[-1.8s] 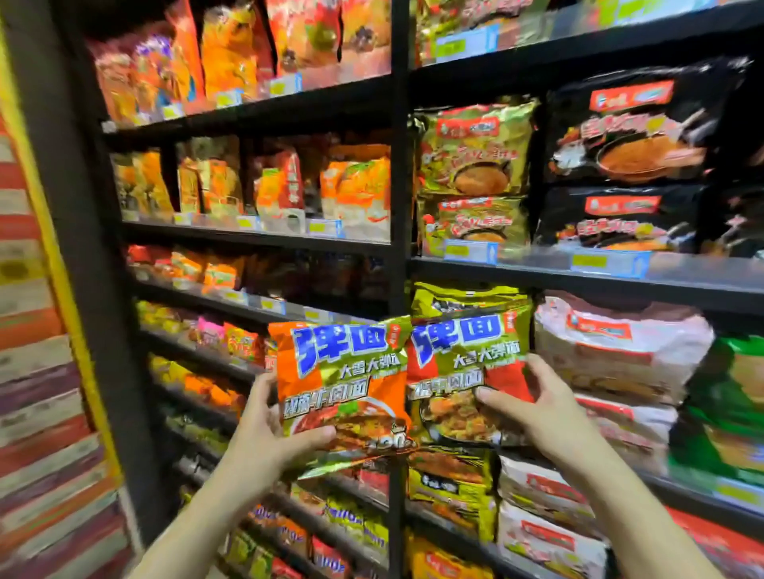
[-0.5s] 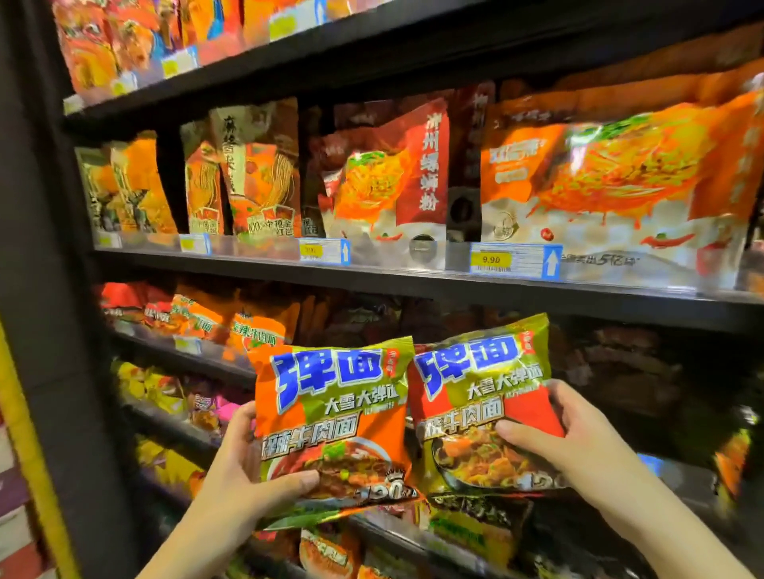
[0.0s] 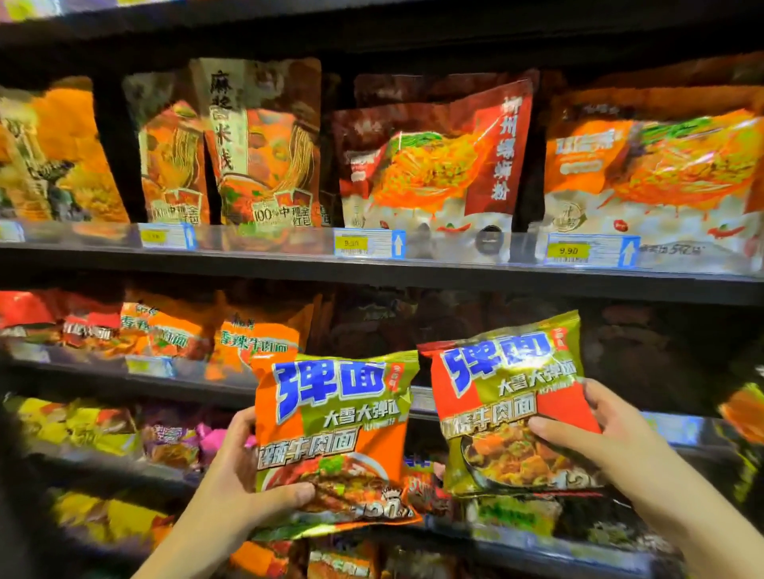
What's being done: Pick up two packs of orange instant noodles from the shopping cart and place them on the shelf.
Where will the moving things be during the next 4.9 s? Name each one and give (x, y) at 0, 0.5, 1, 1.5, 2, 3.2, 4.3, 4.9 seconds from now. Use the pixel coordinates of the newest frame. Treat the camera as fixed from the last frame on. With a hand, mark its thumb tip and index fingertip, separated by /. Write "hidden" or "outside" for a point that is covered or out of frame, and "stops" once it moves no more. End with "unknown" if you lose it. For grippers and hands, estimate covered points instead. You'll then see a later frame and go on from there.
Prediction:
orange instant noodle pack: (335, 439) (328, 405) (342, 371) (320, 370) (246, 370) (330, 364) (456, 335) (456, 335)
red and green instant noodle pack: (513, 408) (522, 411) (521, 390) (419, 334) (361, 336) hidden (352, 335) (352, 335)
left hand: (309, 498)/(291, 421) (307, 456)/(290, 387) (341, 417)/(310, 361) (303, 437)/(282, 359) (225, 436)/(209, 363) (324, 407)/(297, 349) (429, 354)/(410, 323) (460, 377)/(428, 335)
right hand: (533, 427)/(535, 390) (533, 428)/(540, 389) (540, 404)/(538, 373) (418, 331)/(439, 347) (373, 343)/(388, 352) (434, 361)/(471, 334) (579, 378)/(592, 332) (549, 394)/(569, 341)

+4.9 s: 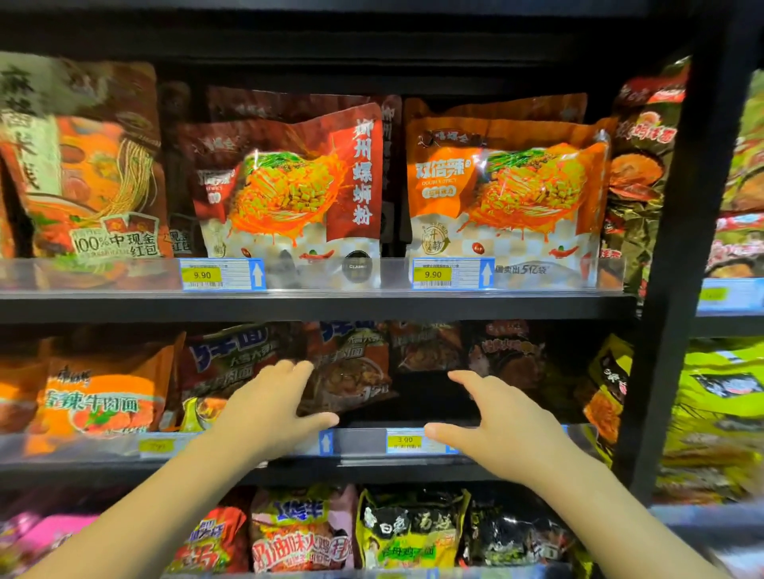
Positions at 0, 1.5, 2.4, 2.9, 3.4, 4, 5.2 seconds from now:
left hand: (340, 414)/(310, 369) outside outside outside outside outside outside
right hand: (423, 425)/(446, 363) outside unknown

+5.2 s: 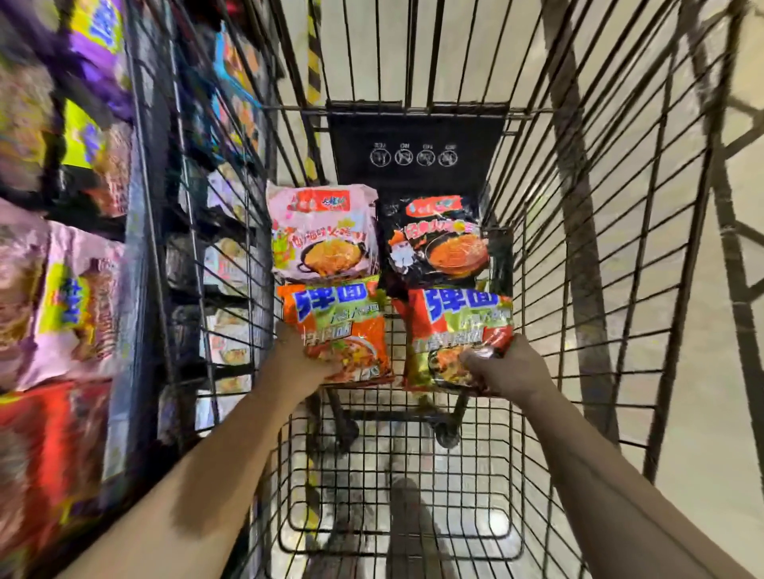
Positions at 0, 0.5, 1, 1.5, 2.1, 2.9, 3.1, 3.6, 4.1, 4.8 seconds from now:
left hand: (338, 369)/(303, 334) (364, 374)/(322, 337) (334, 389)/(298, 344) unknown
right hand: (462, 360)/(479, 348) (454, 361)/(481, 345) (482, 356)/(514, 328) unknown

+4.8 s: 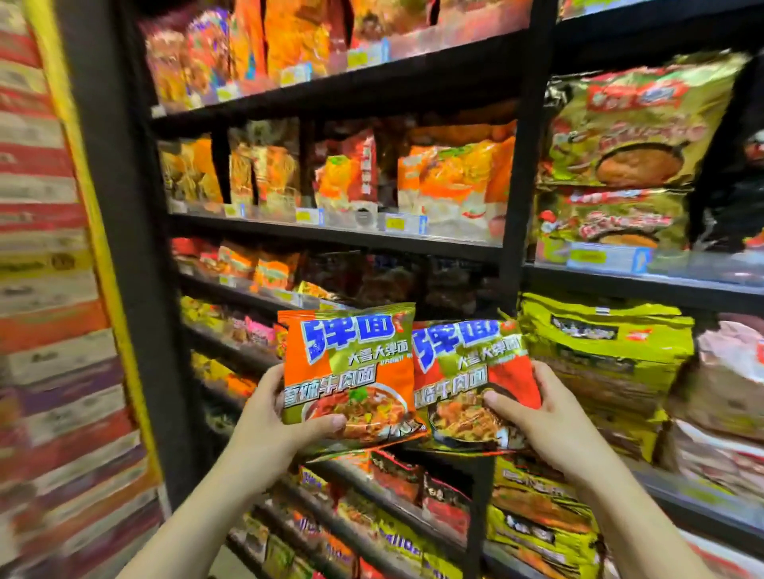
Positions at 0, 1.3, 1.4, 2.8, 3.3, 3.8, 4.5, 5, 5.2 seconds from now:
orange instant noodle pack: (352, 380) (219, 282) (217, 277) (268, 283) (318, 291) (370, 285) (384, 288) stops
red and green instant noodle pack: (475, 386) (310, 277) (310, 274) (316, 276) stops
left hand: (344, 425)/(314, 369) (208, 297)/(203, 277) (201, 291)/(203, 272) (242, 293)/(249, 272) (286, 301)/(295, 277) (346, 294)/(346, 277) (356, 298)/(352, 299) (354, 302)/(357, 280) (345, 313)/(361, 280)
right hand: (485, 395)/(500, 365) (316, 283)/(330, 273) (317, 279)/(329, 272) (309, 288)/(351, 273) (328, 300)/(369, 271) (362, 303)/(397, 266) (392, 307)/(428, 278) (390, 316)/(424, 282) (384, 325)/(420, 289)

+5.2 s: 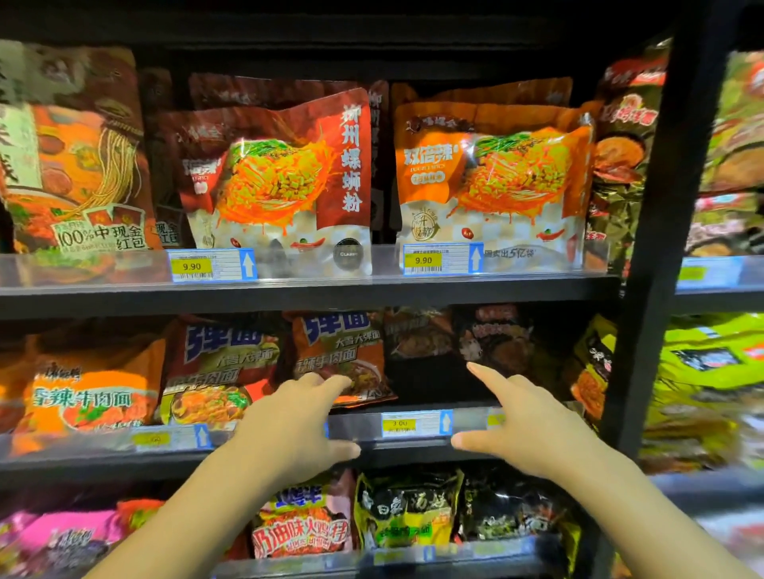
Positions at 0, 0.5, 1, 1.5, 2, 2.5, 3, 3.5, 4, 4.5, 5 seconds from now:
left hand: (366, 441)/(356, 365) (427, 543)/(427, 438) outside outside outside outside outside outside outside outside outside
right hand: (449, 437)/(466, 354) outside/(608, 456) outside unknown

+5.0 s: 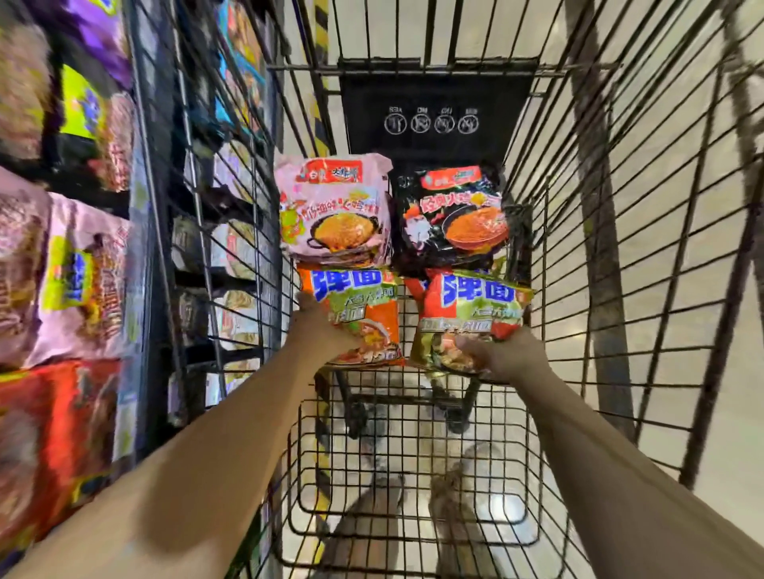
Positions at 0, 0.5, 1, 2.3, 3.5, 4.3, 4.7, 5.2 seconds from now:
left hand: (371, 344)/(306, 296) (373, 343)/(347, 315) (371, 333)/(334, 299) unknown
right hand: (455, 341)/(487, 338) (443, 334)/(471, 314) (468, 333)/(497, 310) unknown

